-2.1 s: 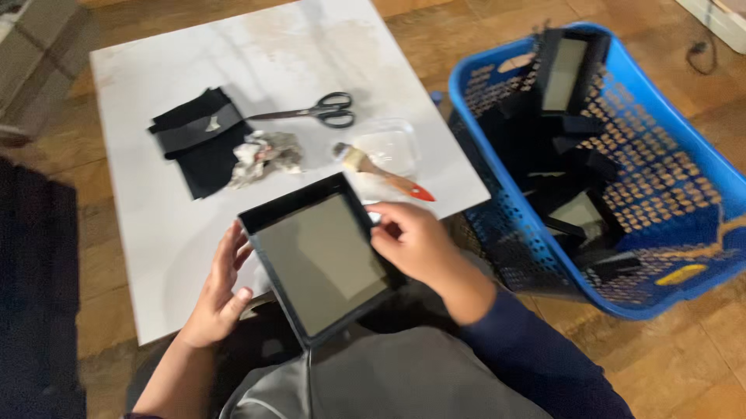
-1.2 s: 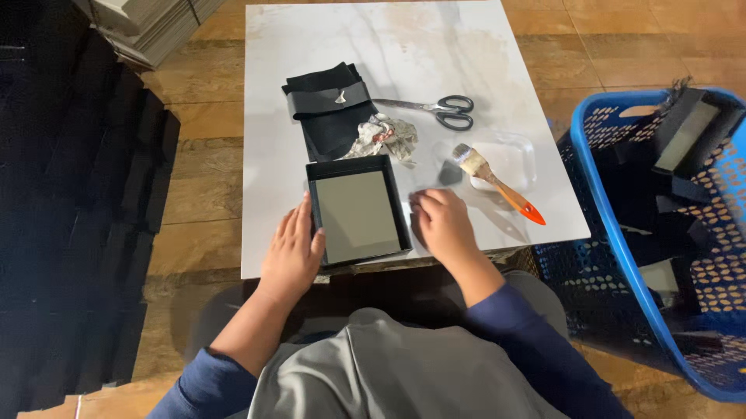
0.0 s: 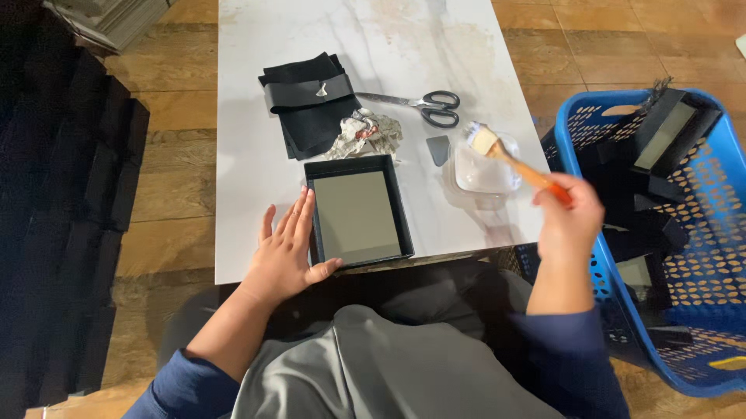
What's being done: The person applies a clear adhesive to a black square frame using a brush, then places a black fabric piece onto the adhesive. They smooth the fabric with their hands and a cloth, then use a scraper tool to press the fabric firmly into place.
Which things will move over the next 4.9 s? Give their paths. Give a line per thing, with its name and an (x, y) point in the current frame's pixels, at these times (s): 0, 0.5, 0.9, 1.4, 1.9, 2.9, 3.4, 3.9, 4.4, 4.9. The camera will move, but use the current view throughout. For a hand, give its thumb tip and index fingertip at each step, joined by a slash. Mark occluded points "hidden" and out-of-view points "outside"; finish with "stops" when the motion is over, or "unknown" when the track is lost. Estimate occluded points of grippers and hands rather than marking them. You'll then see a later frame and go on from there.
orange-handled brush: (520, 168) (509, 145) (520, 153) (438, 193) (379, 210) (406, 221) (376, 204) (370, 227) (401, 193) (378, 228)
left hand: (343, 266)/(312, 194) (343, 280)/(315, 195) stops
right hand: (538, 195)/(548, 178) (524, 129)/(526, 127) (549, 135)/(545, 134) (455, 168)/(447, 179) (371, 217)/(369, 208) (399, 219)/(399, 229) (366, 208)/(365, 201) (358, 229)/(362, 232) (393, 195)/(389, 197) (367, 228)/(371, 233)

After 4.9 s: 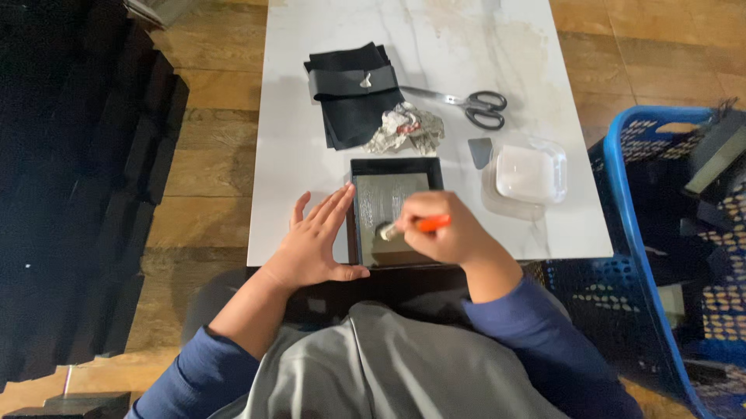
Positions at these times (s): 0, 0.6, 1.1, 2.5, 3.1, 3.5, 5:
orange-handled brush: (414, 227) (400, 216) (407, 221) (398, 209) (389, 214) (411, 233) (403, 199)
right hand: (404, 227)/(408, 232) (392, 227)/(389, 219) (398, 228)/(397, 223) (391, 219)/(391, 207) (384, 224)/(383, 212) (407, 243)/(400, 238) (400, 189)/(414, 190)

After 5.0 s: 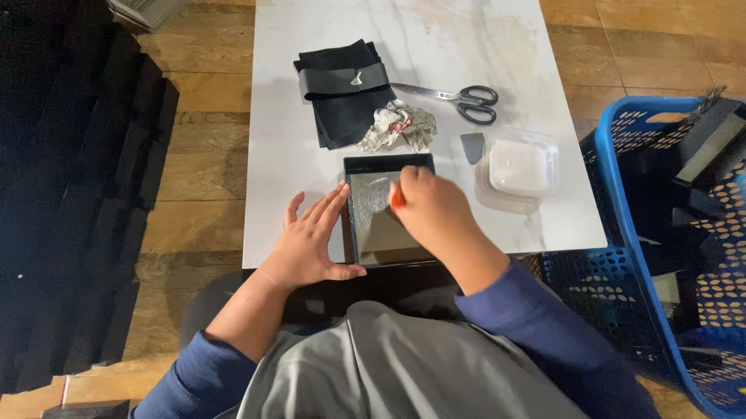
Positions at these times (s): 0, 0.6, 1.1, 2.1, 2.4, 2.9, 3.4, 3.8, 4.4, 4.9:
orange-handled brush: (397, 196) (459, 192) (425, 195) (440, 222) (423, 191) (439, 185) (471, 205) (440, 238) (416, 193) (399, 231)
right hand: (393, 186)/(408, 187) (456, 179)/(452, 195) (413, 189)/(427, 195) (427, 229)/(434, 239) (411, 185)/(419, 191) (430, 170)/(437, 185) (462, 192)/(457, 206) (430, 237)/(438, 245) (408, 198)/(404, 193) (390, 237)/(379, 234)

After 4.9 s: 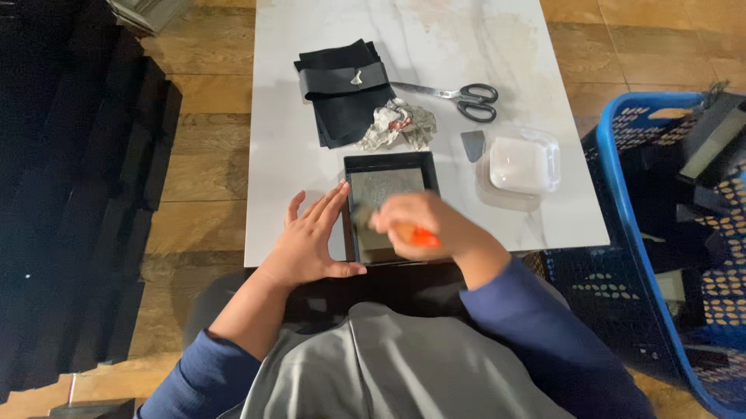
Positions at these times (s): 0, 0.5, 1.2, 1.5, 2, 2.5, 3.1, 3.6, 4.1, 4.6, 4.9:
shallow black box frame: (394, 209) (395, 211) (400, 209) (385, 210) (369, 205) (394, 223) stops
orange-handled brush: (397, 229) (431, 239) (494, 191) (611, 147) (555, 143) (515, 171) (412, 230) (399, 233) (380, 222) (388, 226) (387, 228)
left hand: (369, 277)/(346, 186) (369, 277)/(346, 186) (372, 179)/(366, 146) (331, 178)/(332, 175) (320, 200)/(319, 178) (357, 242)/(342, 203) (352, 220)/(346, 176) (349, 223)/(346, 183) stops
right hand: (389, 235)/(378, 232) (419, 246)/(420, 247) (502, 180)/(488, 184) (608, 141)/(621, 136) (552, 135)/(560, 127) (548, 145)/(530, 153) (400, 235)/(403, 241) (393, 244)/(387, 238) (376, 233)/(375, 220) (383, 235)/(381, 223) (381, 240)/(380, 230)

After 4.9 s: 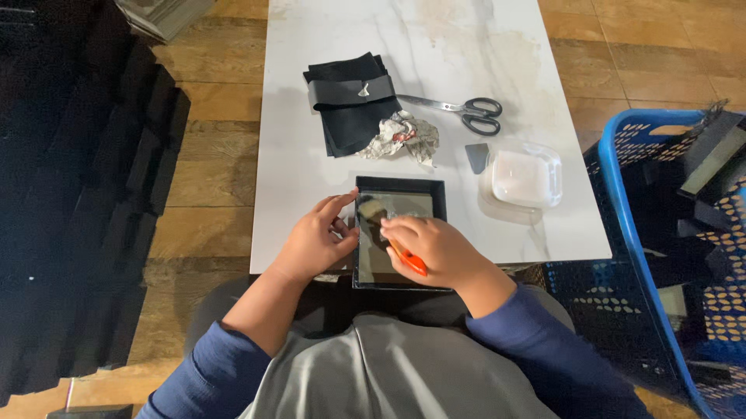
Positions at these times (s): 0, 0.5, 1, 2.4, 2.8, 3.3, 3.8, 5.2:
orange-handled brush: (393, 239) (423, 228) (405, 227) (424, 250) (406, 234) (395, 226) (446, 243) (391, 236)
right hand: (387, 250)/(386, 240) (417, 232)/(424, 227) (407, 245)/(410, 224) (415, 246)/(422, 258) (393, 236)/(397, 236) (386, 229)/(392, 228) (438, 242)/(445, 243) (386, 239)/(385, 232)

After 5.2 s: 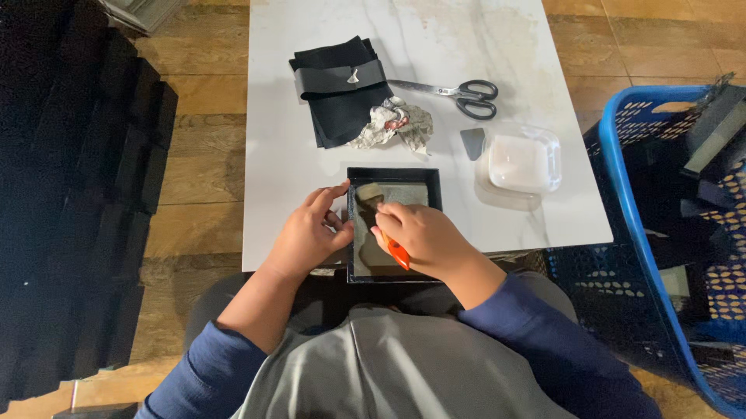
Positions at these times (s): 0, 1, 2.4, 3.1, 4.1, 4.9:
shallow black box frame: (395, 226) (394, 224) (401, 218) (401, 218) (398, 224) (403, 212)
orange-handled brush: (385, 228) (521, 202) (435, 215) (413, 221) (529, 231) (383, 219)
left hand: (351, 227)/(348, 185) (349, 225)/(346, 184) (360, 226)/(348, 183) (358, 228)/(349, 186) (336, 199)/(336, 193) (359, 229)/(345, 193)
right hand: (380, 232)/(379, 225) (513, 189)/(508, 193) (422, 216)/(425, 212) (396, 223)/(405, 234) (521, 230)/(519, 223) (381, 233)/(373, 221)

